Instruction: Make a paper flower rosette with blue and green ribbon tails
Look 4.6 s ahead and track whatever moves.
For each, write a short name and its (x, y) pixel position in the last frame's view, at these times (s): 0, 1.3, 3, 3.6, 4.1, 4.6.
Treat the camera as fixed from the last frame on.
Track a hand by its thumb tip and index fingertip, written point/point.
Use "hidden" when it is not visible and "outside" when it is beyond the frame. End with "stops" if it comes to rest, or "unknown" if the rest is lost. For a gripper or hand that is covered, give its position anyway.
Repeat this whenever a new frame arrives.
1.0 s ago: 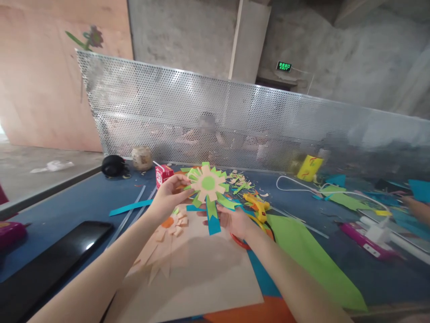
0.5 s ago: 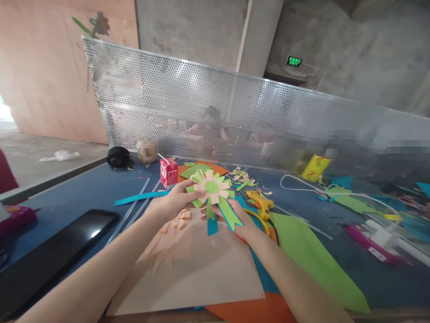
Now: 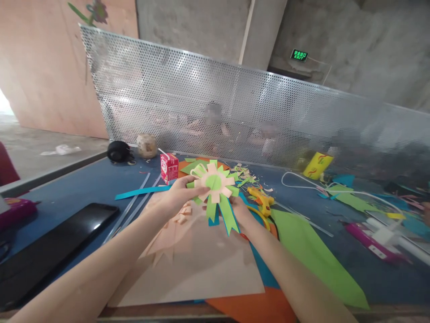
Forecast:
green and peach paper rosette: (214, 182) (211, 177) (211, 177) (216, 182) (231, 179) (229, 176)
short blue paper strip: (214, 216) (212, 210) (209, 206) (212, 208) (220, 198) (210, 199)
left hand: (208, 189)/(206, 181) (207, 186)/(206, 175) (206, 183)/(205, 174) (211, 190)/(210, 183) (219, 200)/(219, 187) (217, 195)/(215, 186)

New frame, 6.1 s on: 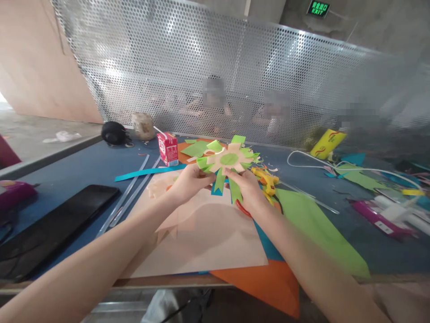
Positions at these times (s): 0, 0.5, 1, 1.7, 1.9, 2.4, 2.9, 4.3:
short blue paper strip: (218, 186) (220, 185) (213, 187) (213, 192) stops

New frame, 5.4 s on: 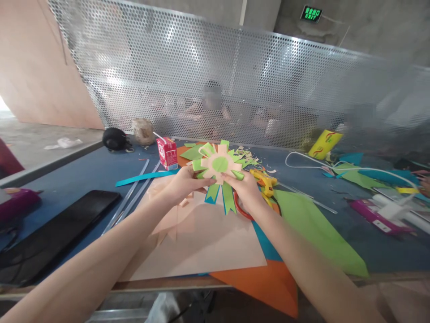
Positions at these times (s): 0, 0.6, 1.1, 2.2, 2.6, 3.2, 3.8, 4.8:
green and peach paper rosette: (220, 164) (220, 163) (225, 161) (208, 190) stops
short blue paper strip: (212, 195) (213, 194) hidden (197, 165) (206, 167) (202, 166) stops
yellow hot glue gun: (265, 182) (265, 182) (265, 182) (272, 159) (268, 149) (241, 159) (238, 162) (238, 162)
right hand: (221, 174)/(221, 170) (223, 172)/(222, 169) (228, 168)/(227, 167) (270, 163)/(268, 165) (261, 157)/(261, 156) (239, 174)/(242, 171) stops

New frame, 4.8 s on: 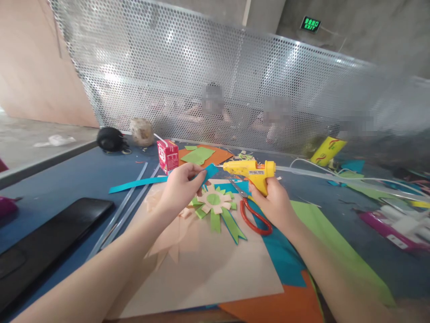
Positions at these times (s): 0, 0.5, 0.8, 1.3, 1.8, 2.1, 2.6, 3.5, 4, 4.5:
green and peach paper rosette: (213, 200) (213, 200) (213, 200) (213, 200) (213, 200) (213, 200) (218, 191) (228, 175) (225, 167) (225, 168)
short blue paper strip: (208, 173) (207, 170) (207, 169) (206, 170) (206, 169) (202, 168) (196, 165) (214, 184) stops
yellow hot glue gun: (252, 171) (253, 171) (253, 171) (259, 168) (271, 178) (271, 181) (283, 190) stops
left hand: (207, 172)/(206, 176) (207, 169)/(205, 171) (207, 168)/(205, 171) (206, 170)/(205, 171) (205, 170)/(204, 172) (201, 169)/(200, 170) (198, 164)/(196, 167) (216, 181)/(215, 185) (219, 179)/(217, 183) (222, 181)/(219, 182)
right hand: (252, 184)/(252, 179) (252, 185)/(252, 180) (252, 185)/(253, 180) (254, 181)/(256, 177) (269, 179)/(273, 190) (272, 182)/(274, 193) unknown

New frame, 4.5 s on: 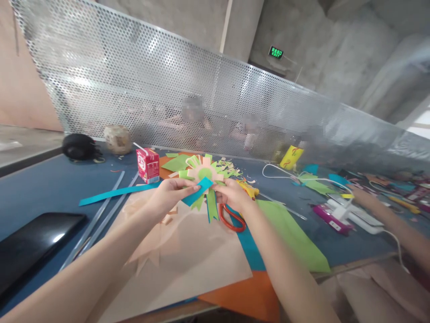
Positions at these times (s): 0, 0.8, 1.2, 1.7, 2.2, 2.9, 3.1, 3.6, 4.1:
green and peach paper rosette: (205, 175) (234, 159) (228, 163) (226, 165) (224, 167) (224, 169) (218, 172) stops
short blue paper strip: (198, 191) (192, 186) (191, 188) (198, 195) (196, 197) (202, 197) (201, 200) (201, 205) (204, 204)
left hand: (201, 187)/(199, 188) (196, 179)/(193, 179) (195, 179)/(191, 182) (204, 185)/(203, 186) (201, 187)/(199, 189) (204, 189)/(207, 186) (206, 189)/(209, 188) (207, 189)/(211, 189) (209, 188)/(213, 186)
right hand: (209, 185)/(210, 182) (232, 168)/(231, 163) (229, 172)/(229, 169) (231, 174)/(231, 172) (231, 175)/(232, 176) (230, 176)/(231, 178) (225, 179)/(228, 184) (221, 184)/(223, 183) (223, 181)/(223, 181)

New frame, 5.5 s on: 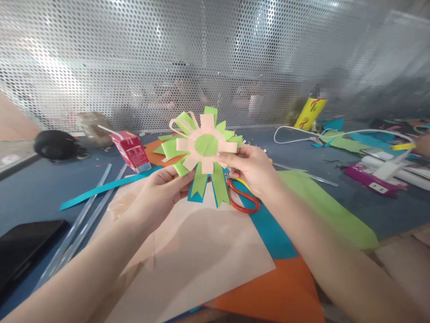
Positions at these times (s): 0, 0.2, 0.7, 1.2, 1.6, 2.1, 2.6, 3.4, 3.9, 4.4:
left hand: (198, 169)/(206, 164) (197, 170)/(206, 166) (199, 174)/(204, 172) (198, 172)/(206, 165) (197, 174)/(202, 172) (198, 173)/(203, 171) (200, 171)/(204, 165) stops

